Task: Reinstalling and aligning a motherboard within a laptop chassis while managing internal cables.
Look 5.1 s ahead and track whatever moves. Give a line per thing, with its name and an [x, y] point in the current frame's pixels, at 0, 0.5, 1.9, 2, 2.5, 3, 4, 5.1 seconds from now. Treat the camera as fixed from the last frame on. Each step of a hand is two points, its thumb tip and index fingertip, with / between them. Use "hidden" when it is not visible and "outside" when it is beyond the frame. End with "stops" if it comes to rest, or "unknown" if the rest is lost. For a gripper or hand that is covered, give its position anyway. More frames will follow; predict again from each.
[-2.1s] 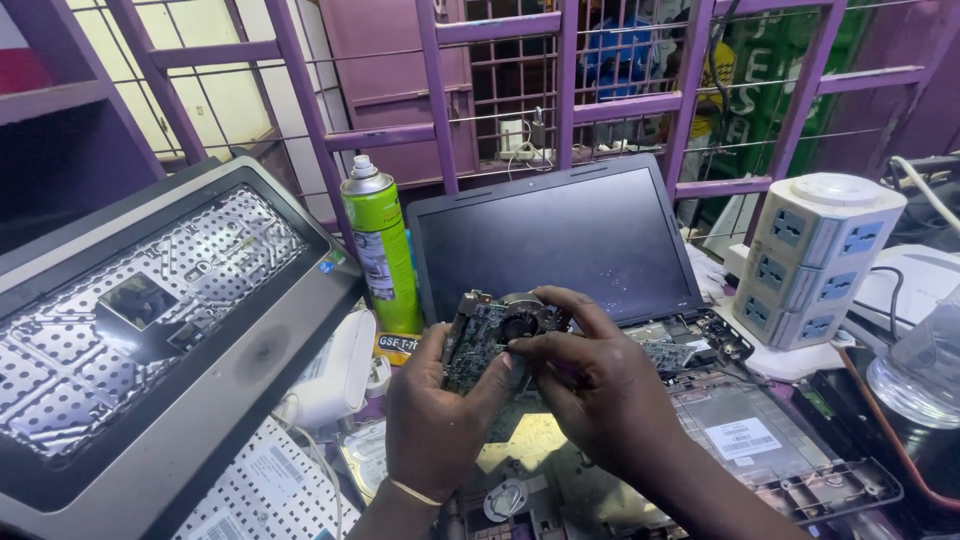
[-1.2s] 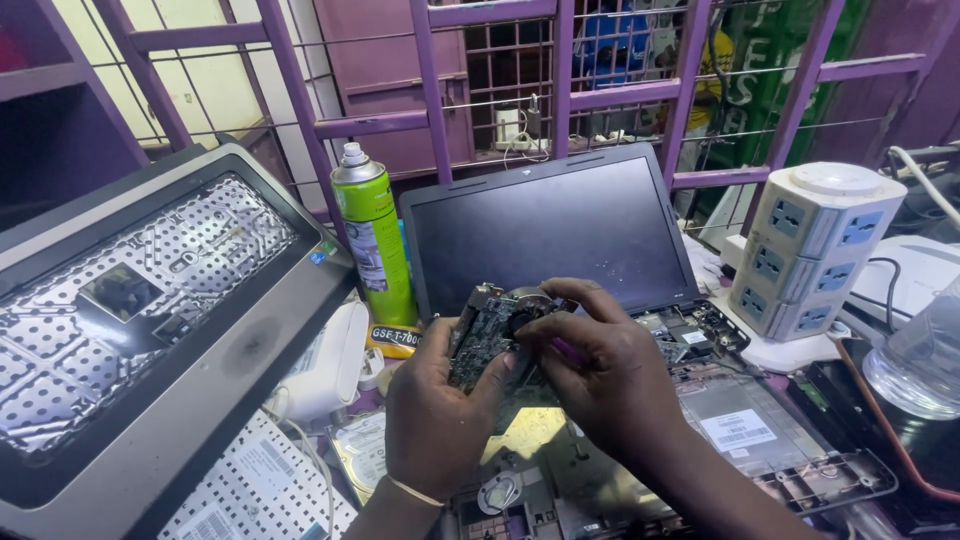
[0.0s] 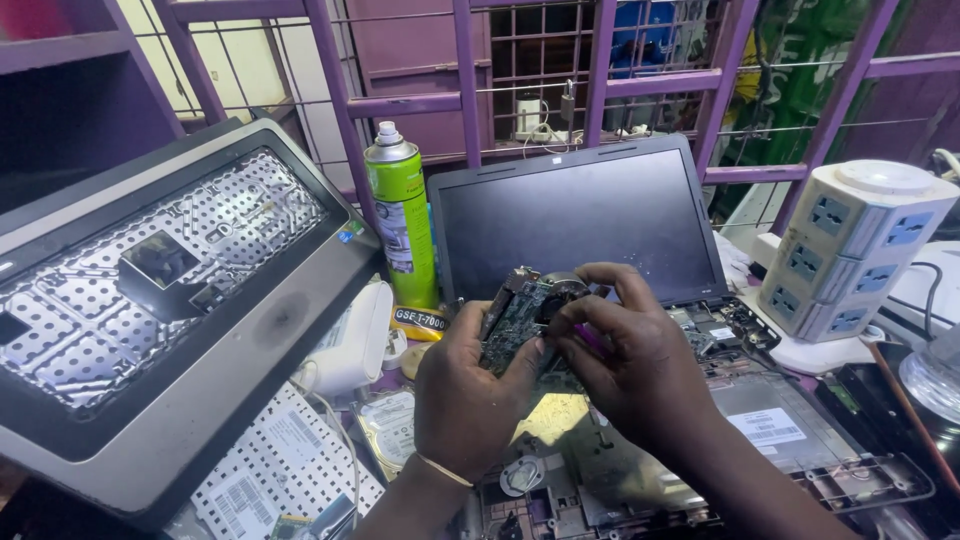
green laptop motherboard: [522, 324] [525, 322] [512, 321] [513, 318] [528, 312] [546, 339] [523, 325] [525, 331]
purple-handled screwdriver: [593, 339] [586, 338] hidden hidden hidden [790, 425] hidden hidden
left hand: [540, 341]/[516, 325] [542, 341]/[513, 322] [533, 333]/[512, 331] [528, 328]/[507, 323] [471, 290]/[450, 263] [478, 309]/[452, 303] [462, 302]/[454, 304] [458, 305]/[432, 312]
right hand: [555, 345]/[559, 334] [561, 340]/[558, 322] [550, 337]/[546, 321] [553, 339]/[543, 316] [610, 298]/[592, 281] [716, 268]/[681, 261] outside [695, 371]/[676, 355]

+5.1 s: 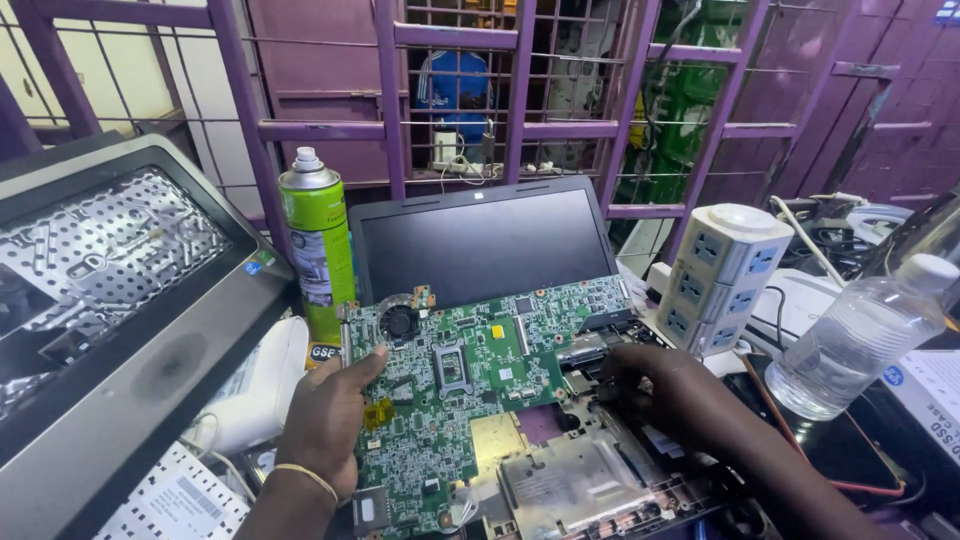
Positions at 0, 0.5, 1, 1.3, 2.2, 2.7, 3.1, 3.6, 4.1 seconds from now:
green laptop motherboard: [454, 372] [455, 373] [458, 377] [460, 344] [504, 438] [497, 443] [493, 438] [499, 440] [504, 435]
thin black power jack cable: hidden [634, 377] [659, 387] [687, 350] [703, 315] [690, 313] [673, 341] [684, 335] [677, 341]
left hand: [384, 349]/[353, 356] [387, 348]/[366, 354] [390, 349]/[376, 353] [379, 327]/[373, 300] [429, 501]/[462, 462] [483, 444]/[475, 409] [493, 482]/[497, 414] [494, 485]/[500, 426] [520, 500]/[506, 416]
right hand: [614, 400]/[596, 386] [657, 395]/[638, 372] [691, 389]/[686, 392] [713, 346]/[703, 346] [702, 336]/[680, 364] [698, 328]/[690, 362] [668, 362]/[645, 357] [672, 364]/[667, 353] [668, 366]/[661, 350]

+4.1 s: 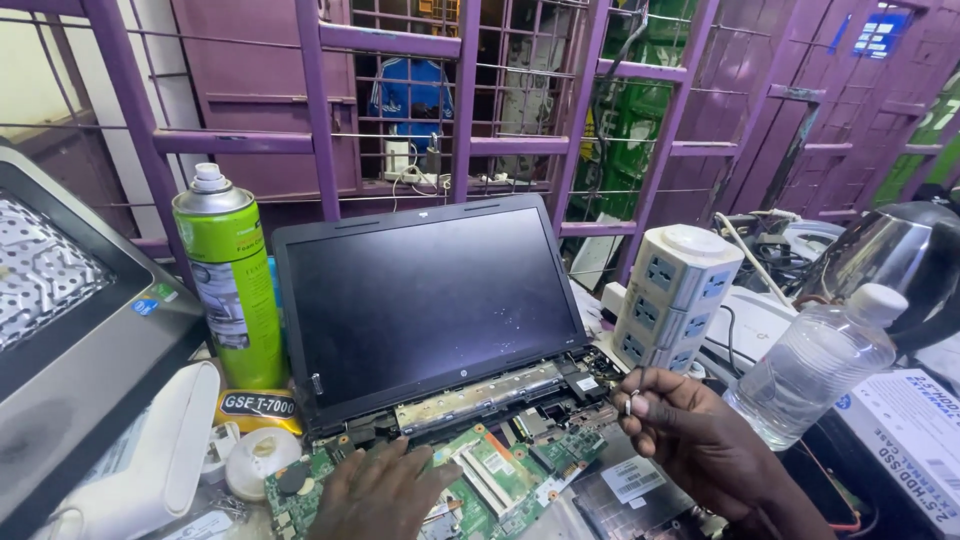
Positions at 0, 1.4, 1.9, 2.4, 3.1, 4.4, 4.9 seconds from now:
green laptop motherboard: [453, 495] [452, 510] [454, 514] [455, 514] [451, 514] [453, 514] [461, 520]
thin black power jack cable: [639, 378] [604, 414] [602, 417] [600, 416] [595, 419] [594, 430] [611, 429]
right hand: [631, 407]/[623, 387] [601, 452]/[593, 454] [596, 455]/[595, 456] [615, 457]/[598, 464] [601, 467]/[592, 464] [599, 480]/[591, 478] [607, 449]/[592, 468]

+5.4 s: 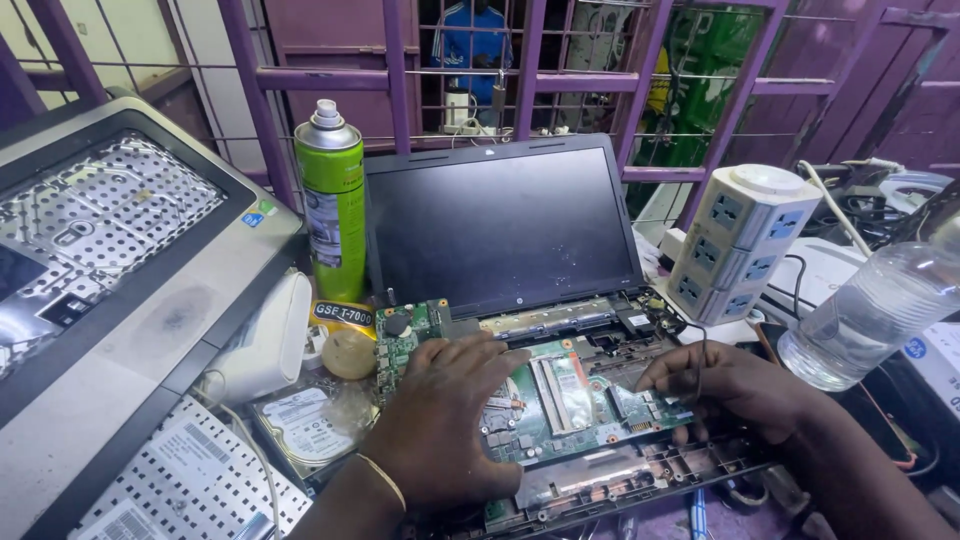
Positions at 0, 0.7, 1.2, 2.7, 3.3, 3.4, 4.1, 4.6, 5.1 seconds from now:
green laptop motherboard: [518, 405] [514, 397] [522, 393] [481, 373] [471, 376] stops
thin black power jack cable: [702, 347] [725, 357] [740, 352] [709, 316] [689, 339] [689, 340] [695, 386] [700, 373] [701, 376]
left hand: [518, 475]/[529, 352] [515, 466]/[523, 350] [513, 413]/[512, 361] [408, 320]/[412, 345] [392, 358]/[399, 367] [396, 357]/[400, 365] [697, 375]/[688, 405] [693, 377]/[715, 393] [722, 397]/[697, 383]
right hand: [656, 386]/[640, 394] [694, 389]/[650, 378] [670, 402]/[652, 367] [740, 308]/[710, 311] [710, 350]/[689, 335] [718, 346]/[689, 332] [714, 444]/[676, 375] outside/[752, 530] [829, 525]/[810, 502]

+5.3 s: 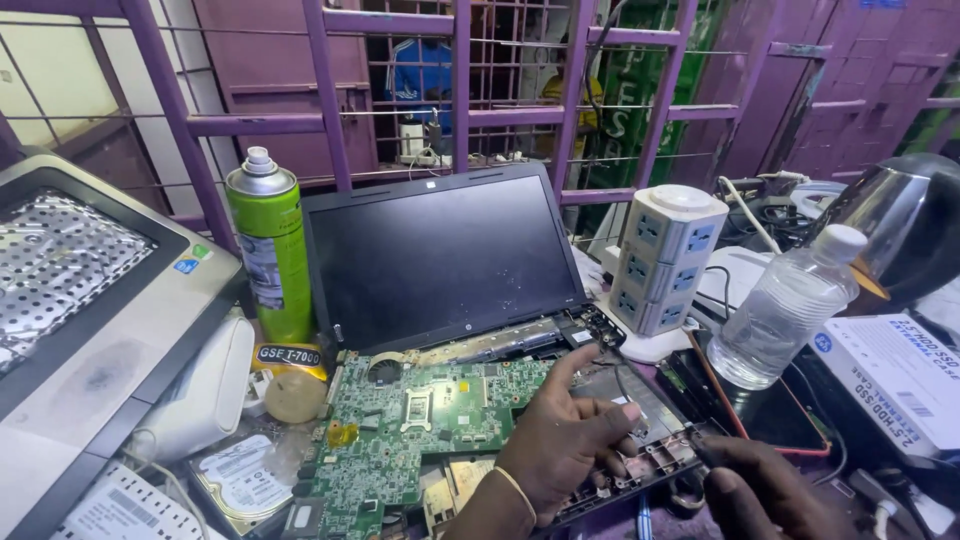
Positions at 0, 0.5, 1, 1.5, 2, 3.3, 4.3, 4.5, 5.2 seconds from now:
thin black power jack cable: [619, 386] [611, 381] [604, 375] [602, 376] [591, 372] [585, 366] [601, 366] [582, 350] [586, 363]
black charger plug with cord: [703, 453] [652, 434] [665, 421] [660, 426] [655, 426] [622, 393] stops
left hand: [638, 411]/[601, 349] [619, 428]/[647, 425] [600, 439]/[636, 421] [584, 443]/[607, 429] [584, 378]/[593, 371] [604, 374]/[593, 361] [614, 380]/[605, 371] [587, 360]/[582, 342] [575, 397]/[604, 373]
right hand: [716, 469]/[702, 449] [667, 454]/[652, 435] [678, 445]/[664, 430] [678, 447]/[662, 429] [671, 446]/[657, 428] [635, 415]/[625, 399] stops

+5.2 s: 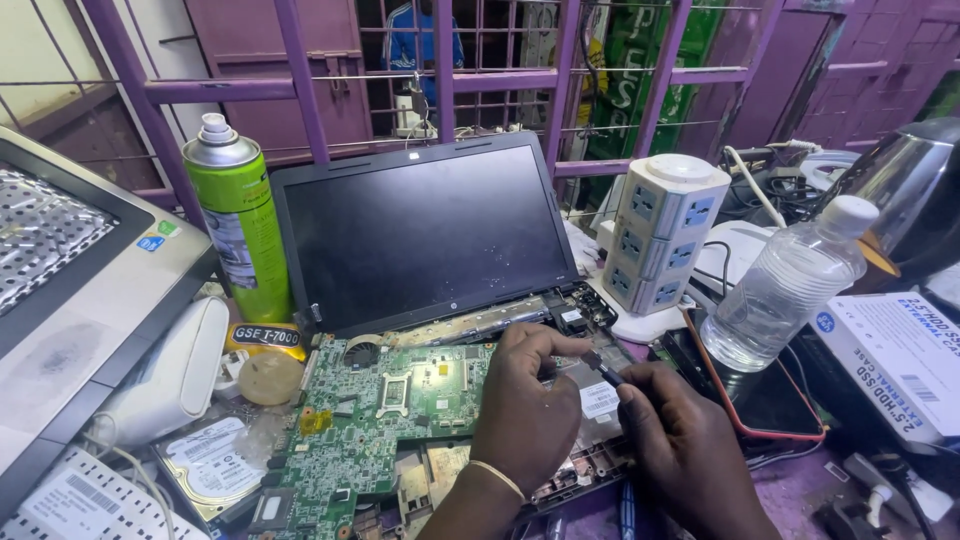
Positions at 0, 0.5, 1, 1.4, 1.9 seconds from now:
thin black power jack cable: [573, 345] [575, 350] [577, 356] [582, 347] [602, 351]
black charger plug with cord: [609, 374] [604, 375] [606, 378] [609, 367] [642, 383]
left hand: [561, 381]/[592, 355] [549, 379]/[578, 368] [553, 401]/[581, 373] [546, 402]/[585, 358] [569, 398]/[588, 360]
right hand: [624, 393]/[617, 384] [620, 395]/[617, 385] [622, 396]/[616, 384] [623, 387]/[617, 381] [639, 419]/[635, 363]

